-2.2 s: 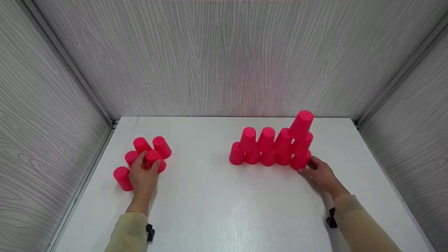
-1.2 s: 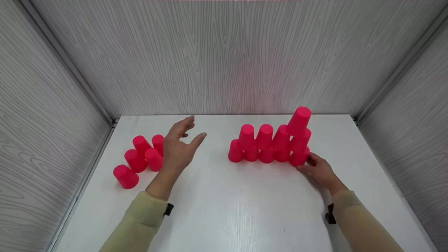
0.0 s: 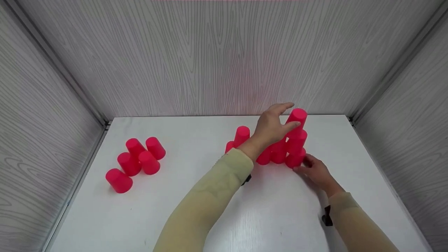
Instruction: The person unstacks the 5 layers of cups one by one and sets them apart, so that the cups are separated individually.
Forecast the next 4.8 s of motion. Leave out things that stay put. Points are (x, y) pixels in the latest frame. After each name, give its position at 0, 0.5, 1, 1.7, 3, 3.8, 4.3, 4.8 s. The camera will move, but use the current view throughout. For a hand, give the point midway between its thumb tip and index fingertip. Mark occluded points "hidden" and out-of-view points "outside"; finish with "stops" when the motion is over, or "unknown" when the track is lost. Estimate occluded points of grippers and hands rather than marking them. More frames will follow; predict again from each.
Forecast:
red plastic cup: (296, 121) (297, 121) (287, 120) (213, 137) (139, 179) stops
left hand: (293, 111) (298, 113) (288, 111) (210, 128) (135, 170) (136, 170) (135, 171) (141, 161)

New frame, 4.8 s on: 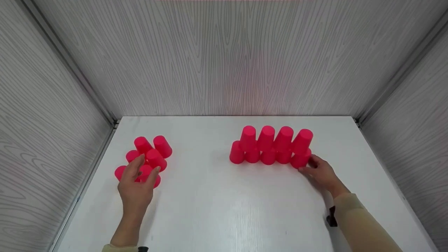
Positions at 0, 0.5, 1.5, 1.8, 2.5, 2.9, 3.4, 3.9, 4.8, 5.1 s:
red plastic cup: (248, 138) (248, 138) (248, 138) (248, 137) (218, 132) (195, 139) (183, 147) stops
left hand: (149, 158) (208, 134) (247, 127) (246, 128) (215, 122) (191, 130) (179, 138) stops

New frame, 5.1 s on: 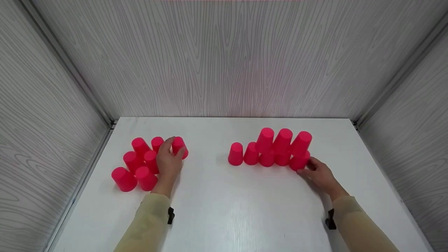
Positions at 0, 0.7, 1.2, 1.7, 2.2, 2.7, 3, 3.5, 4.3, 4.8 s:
red plastic cup: (265, 140) (265, 140) (265, 140) (265, 140) (265, 139) (257, 137) (244, 135) (220, 139) (187, 154) (177, 162)
left hand: (177, 139) (197, 130) (243, 127) (263, 128) (265, 130) (257, 127) (243, 125) (218, 129) (182, 146) (173, 153)

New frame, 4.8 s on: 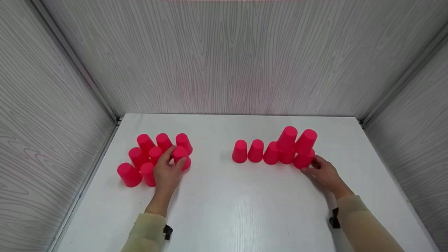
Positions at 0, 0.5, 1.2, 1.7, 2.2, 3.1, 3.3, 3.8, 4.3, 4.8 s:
left hand: (177, 149) (175, 151) (174, 150) (174, 150) (174, 149) (194, 136) (215, 129) (269, 123) (286, 127) (289, 129)

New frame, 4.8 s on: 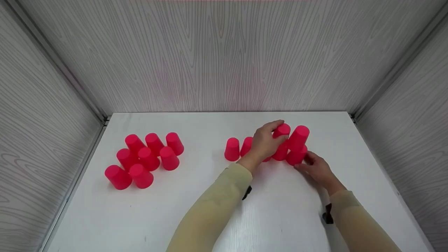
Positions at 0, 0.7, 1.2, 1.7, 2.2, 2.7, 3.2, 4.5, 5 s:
red plastic cup: (281, 134) (234, 138) (191, 154) (168, 170) (164, 176) stops
left hand: (281, 125) (232, 129) (186, 145) (162, 160) (158, 166) (159, 167) (159, 167) (210, 131) (281, 119)

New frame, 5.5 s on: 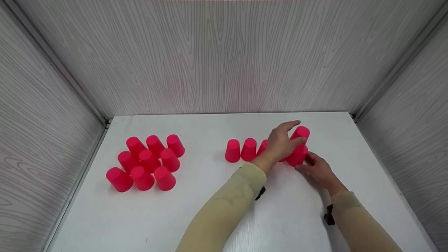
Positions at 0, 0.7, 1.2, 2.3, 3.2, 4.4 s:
red plastic cup: (300, 137) (297, 136) (266, 132) (198, 138) (196, 145) (195, 145)
left hand: (299, 127) (297, 128) (264, 122) (194, 128) (191, 134) (192, 135)

